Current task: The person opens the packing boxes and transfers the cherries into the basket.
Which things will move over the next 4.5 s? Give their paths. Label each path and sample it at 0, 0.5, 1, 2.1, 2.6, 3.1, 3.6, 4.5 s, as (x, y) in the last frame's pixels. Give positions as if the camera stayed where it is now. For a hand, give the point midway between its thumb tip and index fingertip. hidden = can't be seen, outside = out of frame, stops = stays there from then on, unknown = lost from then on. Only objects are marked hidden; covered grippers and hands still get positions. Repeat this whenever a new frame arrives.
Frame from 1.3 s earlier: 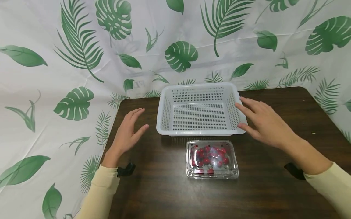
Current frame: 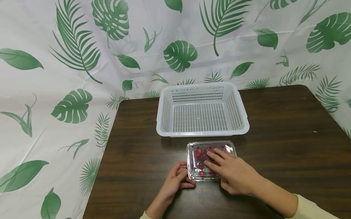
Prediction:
clear plastic clamshell box: (212, 161) (212, 160) (212, 161) (211, 163) (213, 168) (214, 169) (221, 169) (221, 169)
left hand: (191, 167) (192, 170) (192, 171) (192, 170) (189, 170) (185, 162) (183, 152) (185, 147)
right hand: (214, 171) (214, 171) (211, 170) (214, 164) (217, 151) (230, 143) (250, 150) (259, 163)

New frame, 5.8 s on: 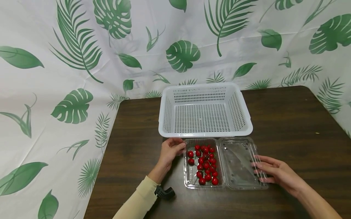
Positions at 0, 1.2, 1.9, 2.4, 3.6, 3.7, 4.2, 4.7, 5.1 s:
left hand: (186, 143) (183, 146) (187, 160) (188, 163) stops
right hand: (258, 161) (265, 154) (227, 152) (201, 162) (199, 164) (199, 164) (199, 164) (201, 163) (206, 154)

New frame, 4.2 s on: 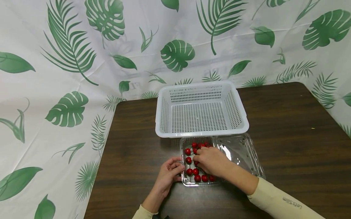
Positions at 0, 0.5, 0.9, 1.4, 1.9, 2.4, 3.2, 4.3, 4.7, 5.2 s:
dark red cherry: hidden hidden (204, 152) (220, 130) hidden hidden (217, 128) stops
right hand: (198, 164) (199, 162) (203, 153) (216, 133) (218, 129) (218, 130) (219, 132) (210, 171) (211, 171) (207, 166)

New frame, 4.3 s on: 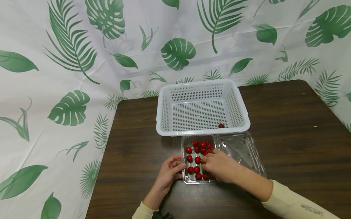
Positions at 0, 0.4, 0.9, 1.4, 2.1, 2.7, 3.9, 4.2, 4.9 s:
red cherry: hidden hidden hidden (211, 147) (228, 125) hidden hidden hidden hidden
right hand: (211, 170) (212, 169) (208, 165) (212, 148) (224, 129) (225, 127) (210, 144) (200, 161) (199, 165)

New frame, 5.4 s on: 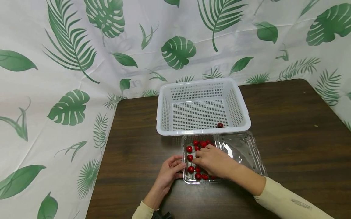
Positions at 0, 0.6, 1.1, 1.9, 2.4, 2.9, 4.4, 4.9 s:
red cherry: hidden hidden (222, 123) (223, 125) (220, 126) (217, 126) (214, 123) (214, 123)
right hand: (197, 164) (205, 139) (223, 125) (224, 125) (222, 129) (221, 130) (199, 170) (197, 169)

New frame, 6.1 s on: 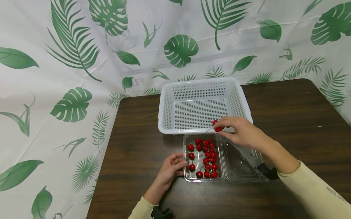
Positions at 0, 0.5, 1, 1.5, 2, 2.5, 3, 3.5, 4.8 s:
red cherry: (218, 128) (224, 124) (225, 125) (217, 126) (216, 126) (216, 126) (216, 126) (216, 126) hidden
right hand: (218, 133) (225, 125) (225, 125) (222, 127) (206, 144) (205, 149) (204, 153) (203, 153) (218, 127)

